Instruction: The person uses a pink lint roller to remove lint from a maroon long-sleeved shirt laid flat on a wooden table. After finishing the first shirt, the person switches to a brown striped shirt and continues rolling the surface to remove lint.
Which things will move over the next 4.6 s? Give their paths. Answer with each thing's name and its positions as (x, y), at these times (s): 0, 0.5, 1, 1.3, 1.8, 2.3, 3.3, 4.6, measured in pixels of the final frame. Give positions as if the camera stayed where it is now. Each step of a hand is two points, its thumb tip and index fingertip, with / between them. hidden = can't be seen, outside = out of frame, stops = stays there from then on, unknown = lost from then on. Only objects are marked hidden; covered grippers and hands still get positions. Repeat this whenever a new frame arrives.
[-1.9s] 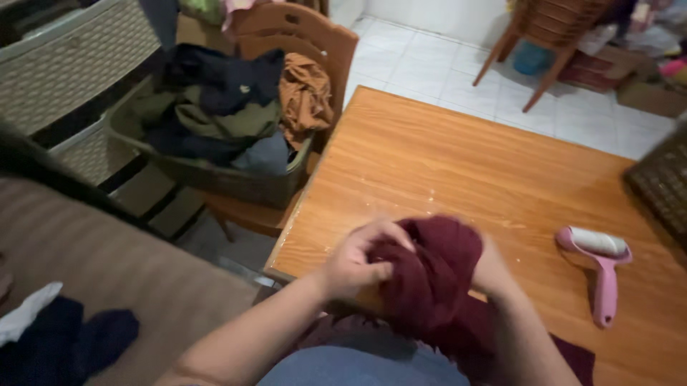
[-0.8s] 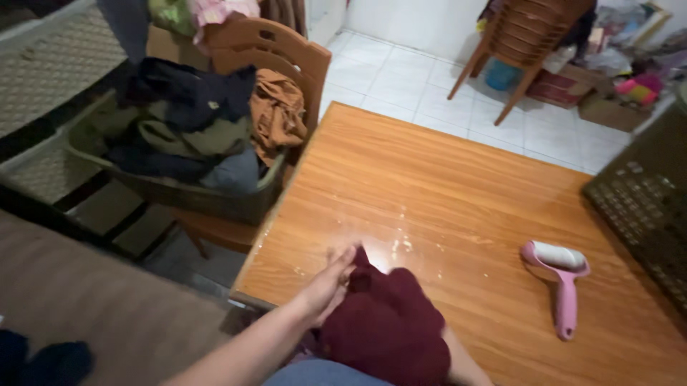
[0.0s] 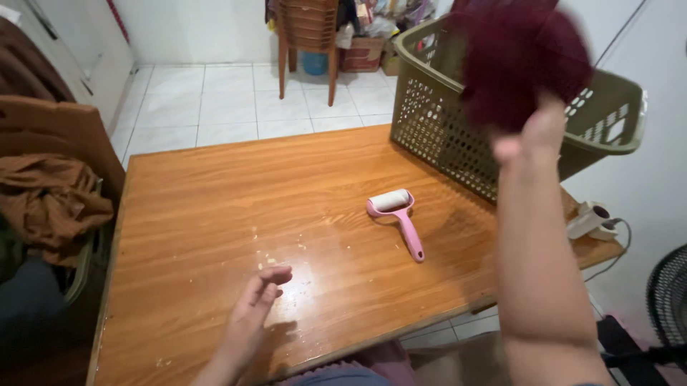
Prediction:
brown striped shirt: (52, 204) (52, 204) (52, 204) (52, 204) (78, 147) (278, 228) (288, 255) (217, 79)
left hand: (273, 284)/(287, 271) (227, 255)/(239, 245) (84, 252)/(20, 230) (105, 207)/(72, 188) (140, 187)/(127, 180) (254, 285)/(240, 237) (242, 253)/(220, 235) (24, 102)/(11, 64)
right hand: (533, 76)/(518, 72) (301, 189)/(298, 185) (215, 258)/(215, 234) (207, 259)/(208, 237) (208, 253)/(220, 211) (352, 242)/(355, 216) (327, 203)/(345, 198) (420, 31)/(411, 14)

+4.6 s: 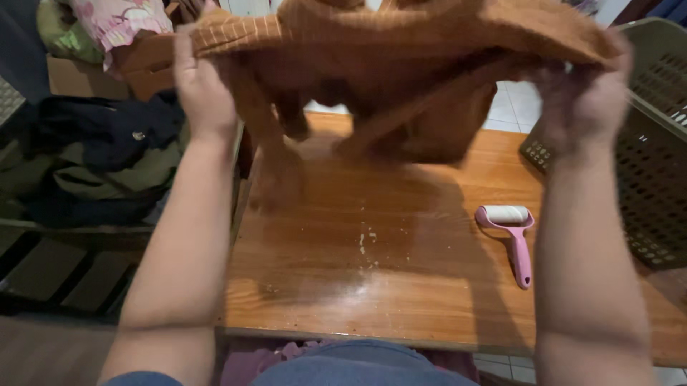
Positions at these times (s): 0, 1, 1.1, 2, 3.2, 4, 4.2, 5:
brown striped shirt: (381, 70) (368, 187) (371, 186) (377, 217) (373, 224) stops
pink lint roller: (513, 232) (531, 229) (550, 232) (524, 225) (460, 263) (518, 280) (424, 263) (376, 280)
left hand: (212, 65)/(213, 30) (342, 242)/(324, 207) (376, 235)/(369, 197) (377, 277)/(382, 255) (343, 263)/(321, 213) (291, 237)/(274, 204) (275, 228)/(259, 220) (266, 224)/(258, 224)
right hand: (608, 48)/(602, 28) (527, 259)/(551, 236) (542, 257)/(574, 238) (515, 259)/(521, 247) (474, 284)/(474, 271) (537, 303)/(530, 285) (451, 279)/(444, 265) (389, 286)/(385, 283)

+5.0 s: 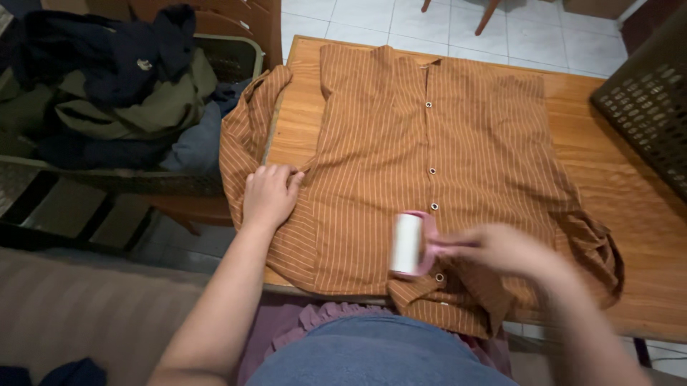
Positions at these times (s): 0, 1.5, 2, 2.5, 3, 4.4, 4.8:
brown striped shirt: (413, 182) (413, 182) (413, 182) (413, 182) (420, 197) (420, 229) (423, 222)
pink lint roller: (422, 246) (425, 208) (361, 96) (511, 261) (550, 195) (541, 200) (670, 198)
left hand: (302, 175)/(292, 174) (316, 186)/(297, 178) (314, 189)/(292, 180) (319, 189)/(293, 166) (410, 226)/(395, 178) (461, 230)/(436, 168) (440, 240)/(421, 172)
right hand: (441, 256)/(432, 250) (441, 238)/(442, 221) (363, 101)/(366, 92) (517, 280)/(512, 246) (531, 226)/(540, 205) (517, 241)/(522, 216) (627, 223)/(653, 210)

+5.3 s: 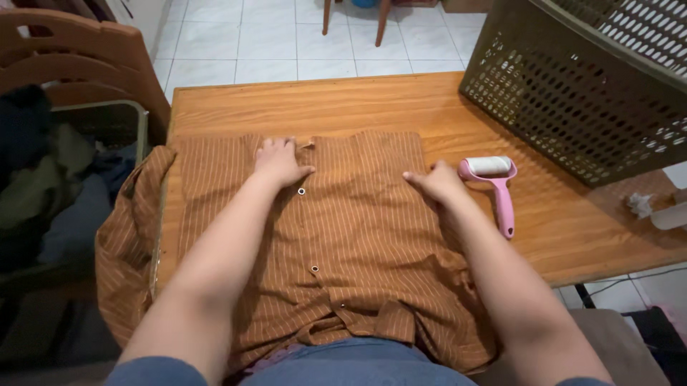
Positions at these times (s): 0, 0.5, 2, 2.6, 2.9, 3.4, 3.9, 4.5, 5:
brown striped shirt: (317, 241) (314, 230) (278, 232) (264, 212) (273, 213) (260, 216) (273, 192) (270, 218) (260, 215)
pink lint roller: (496, 182) (496, 182) (496, 182) (496, 182) (496, 182) (496, 182) (496, 182) (496, 182) (500, 168)
left hand: (311, 169)/(296, 137) (281, 138)/(248, 114) (355, 187)/(340, 164) (329, 250)/(309, 204) (315, 290)/(321, 274) (318, 292)/(294, 233) (164, 221)/(177, 210) (261, 299)/(256, 294) (322, 307)/(320, 236)
right hand: (410, 177)/(433, 169) (422, 154)/(431, 139) (458, 253)/(475, 232) (458, 243)/(455, 218) (478, 217)/(478, 205) (447, 314)/(431, 277) (498, 188)/(491, 179) (522, 243)/(514, 232) (492, 176)/(507, 159)

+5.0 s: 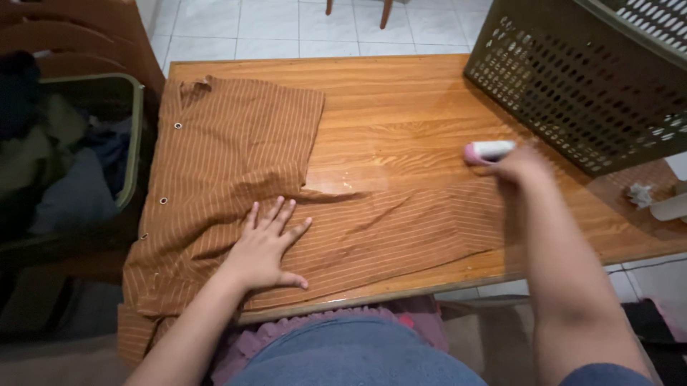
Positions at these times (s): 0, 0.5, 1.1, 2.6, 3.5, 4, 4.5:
pink lint roller: (494, 155) (468, 184) (419, 226) (500, 217) (511, 192) (564, 223) (532, 185)
left hand: (308, 290)/(310, 219) (281, 264)/(281, 203) (208, 221)/(243, 182) (299, 281)/(282, 201) (410, 271)/(407, 212) (414, 277)/(408, 210) (414, 276)/(409, 209)
right hand: (489, 166)/(506, 149) (497, 213)/(503, 186) (458, 220)/(461, 214) (506, 211)/(504, 203) (508, 224)/(504, 205) (572, 257)/(573, 241) (522, 212)/(527, 203)

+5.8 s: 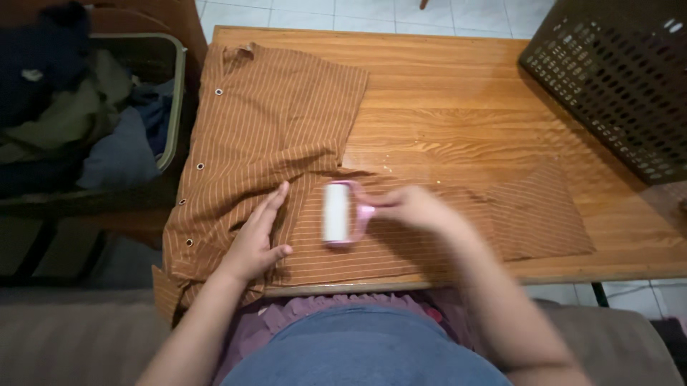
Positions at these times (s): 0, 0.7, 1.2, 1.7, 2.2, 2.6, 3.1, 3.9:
brown striped shirt: (290, 177) (290, 177) (322, 184) (359, 168) (332, 172) stops
pink lint roller: (350, 212) (471, 197) (437, 203) (542, 182) (447, 211) (337, 130) (445, 231) (377, 153)
left hand: (293, 251)/(283, 187) (312, 245)/(307, 214) (271, 252)/(267, 232) (407, 248)/(393, 197) (275, 241)/(246, 183) (274, 252)/(246, 193) (275, 224)/(248, 186) (378, 281)/(379, 242)
right hand: (373, 216)/(366, 204) (485, 230)/(498, 195) (456, 226)/(460, 210) (557, 203)/(572, 195) (474, 236)/(477, 210) (350, 148)/(348, 130) (468, 261)/(465, 234) (391, 171)/(389, 153)

